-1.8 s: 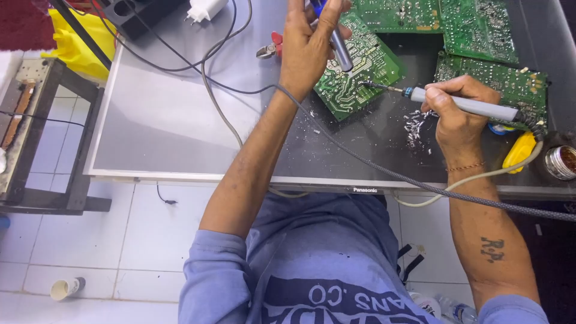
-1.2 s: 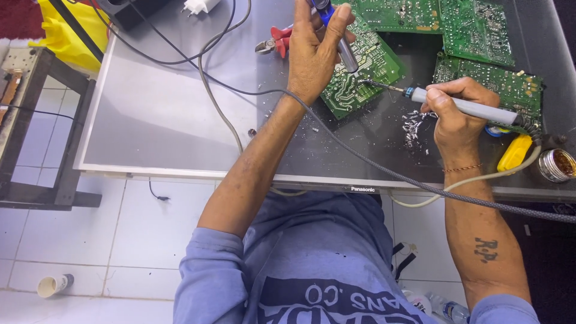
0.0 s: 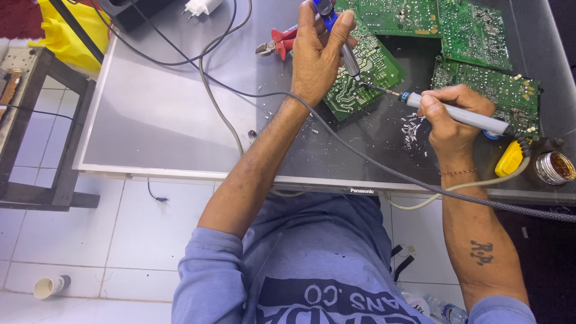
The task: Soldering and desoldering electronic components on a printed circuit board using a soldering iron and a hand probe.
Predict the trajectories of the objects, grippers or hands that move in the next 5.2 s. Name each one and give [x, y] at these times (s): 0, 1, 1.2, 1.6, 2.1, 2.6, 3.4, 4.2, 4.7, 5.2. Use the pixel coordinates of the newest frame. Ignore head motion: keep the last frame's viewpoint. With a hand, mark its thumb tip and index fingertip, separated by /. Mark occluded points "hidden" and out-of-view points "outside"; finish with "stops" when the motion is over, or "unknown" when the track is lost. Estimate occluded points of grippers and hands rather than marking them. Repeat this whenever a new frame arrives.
grey soldering iron: [453, 112] [455, 113] [454, 113] [455, 112] [458, 110] [463, 109] [456, 112] [464, 109] [460, 103] [459, 125]
blue and silver desoldering pump: [337, 36] [343, 35] [342, 35] [342, 35] [344, 36] [328, 32] [313, 60] [302, 62] [301, 68] [302, 61]
left hand: [350, 18]/[337, 8] [356, 21]/[344, 10] [356, 21]/[344, 7] [354, 20]/[342, 8] [358, 24]/[348, 10] [329, 13]/[325, 13] [345, 42]/[321, 48] [327, 59]/[303, 66] [330, 65]/[303, 64] [330, 55]/[307, 33]
right hand: [428, 95]/[424, 94] [430, 97]/[426, 95] [430, 96]/[426, 95] [430, 96]/[427, 93] [432, 94]/[430, 94] [439, 93]/[435, 91] [432, 98]/[429, 95] [440, 92]/[439, 91] [439, 90]/[436, 80] [434, 106]/[434, 101]

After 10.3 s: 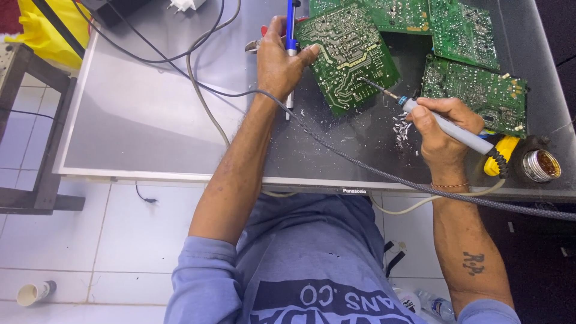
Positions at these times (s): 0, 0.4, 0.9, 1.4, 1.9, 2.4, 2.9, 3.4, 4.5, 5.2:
grey soldering iron: [442, 123] [439, 123] [438, 122] [437, 123] [437, 122] [429, 127] [436, 123] [429, 122] [466, 120] [514, 67]
left hand: [319, 47]/[299, 26] [319, 47]/[300, 26] [319, 47]/[300, 25] [318, 48]/[299, 25] [319, 48]/[300, 26] [315, 48]/[296, 29] [315, 51]/[293, 34] [315, 51]/[290, 33] [317, 49]/[293, 27] [315, 42]/[305, 11]
right hand: [418, 105]/[419, 100] [413, 105]/[416, 99] [413, 106]/[416, 100] [413, 106]/[415, 101] [413, 106]/[414, 101] [405, 110]/[408, 105] [413, 106]/[416, 100] [406, 106]/[408, 99] [450, 100]/[449, 97] [523, 51]/[509, 48]

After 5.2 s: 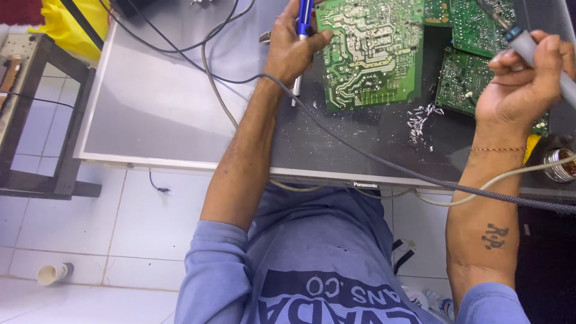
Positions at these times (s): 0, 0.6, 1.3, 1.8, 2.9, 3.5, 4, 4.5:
grey soldering iron: [540, 61] [531, 68] [506, 73] [502, 72] [498, 75] [471, 85] [465, 85] [490, 78]
blue and silver desoldering pump: [302, 38] [305, 39] [307, 44] [318, 59] [316, 68] [314, 72] [316, 68] [321, 73]
square green circuit board with heatsink: [371, 52] [370, 52] [368, 63] [374, 80] [374, 77] [373, 78] [369, 77] [377, 72]
left hand: [331, 34]/[322, 1] [333, 32]/outside [333, 40]/[324, 13] [339, 55]/[331, 39] [347, 67]/[335, 55] [342, 71]/[331, 65] [335, 72]/[328, 63] [364, 66]/[320, 49]
right hand: [550, 43]/[535, 41] [525, 55]/[517, 53] [487, 55]/[481, 57] [481, 58]/[478, 59] [470, 54]/[469, 56] [439, 75]/[435, 74] [437, 74]/[432, 71] [467, 64]/[465, 66]

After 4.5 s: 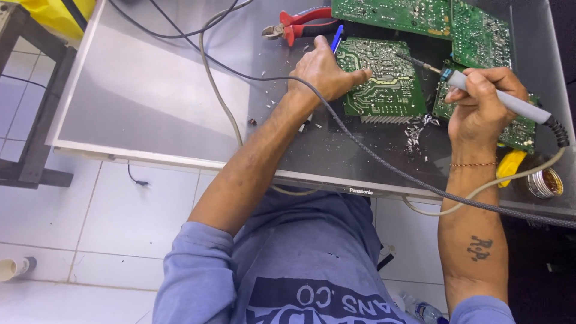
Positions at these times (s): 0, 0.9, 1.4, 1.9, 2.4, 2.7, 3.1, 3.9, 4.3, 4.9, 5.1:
grey soldering iron: [492, 94] [481, 99] [462, 101] [460, 105] [461, 102] [455, 100] stops
blue and silver desoldering pump: [325, 74] [323, 60] [321, 59] [321, 60] [319, 64] [316, 68] stops
square green circuit board with heatsink: [382, 78] [371, 64] [371, 67] [368, 68] [370, 69] stops
left hand: [369, 71]/[324, 50] [349, 55]/[336, 45] [346, 56]/[334, 48] [346, 60]/[332, 49] [342, 63]/[331, 50] [343, 65]/[327, 58] [341, 58]/[327, 56] [341, 63]/[324, 57] stops
right hand: [471, 78]/[469, 80] [455, 84]/[451, 83] [435, 85]/[434, 82] [430, 91]/[429, 85] [431, 87]/[429, 83] [423, 89]/[419, 86] stops

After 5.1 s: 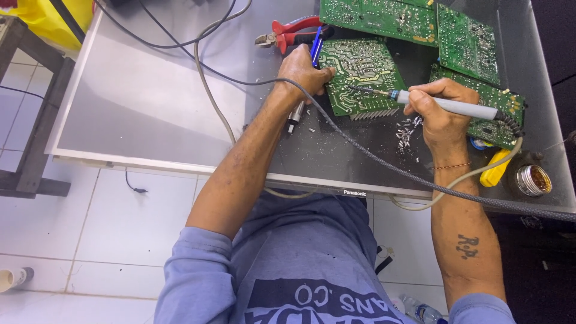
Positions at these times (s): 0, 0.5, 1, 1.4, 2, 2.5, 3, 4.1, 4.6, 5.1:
blue and silver desoldering pump: [309, 76] [309, 76] [308, 76] [309, 76] [307, 46] [314, 28] [334, 29] [335, 39] [337, 41] [299, 25]
left hand: [333, 69]/[315, 63] [334, 70]/[316, 63] [334, 69]/[315, 64] [335, 70]/[316, 64] [318, 15]/[317, 29] outside/[333, 10] outside/[356, 2] [342, 13]/[339, 2] [347, 18]/outside outside

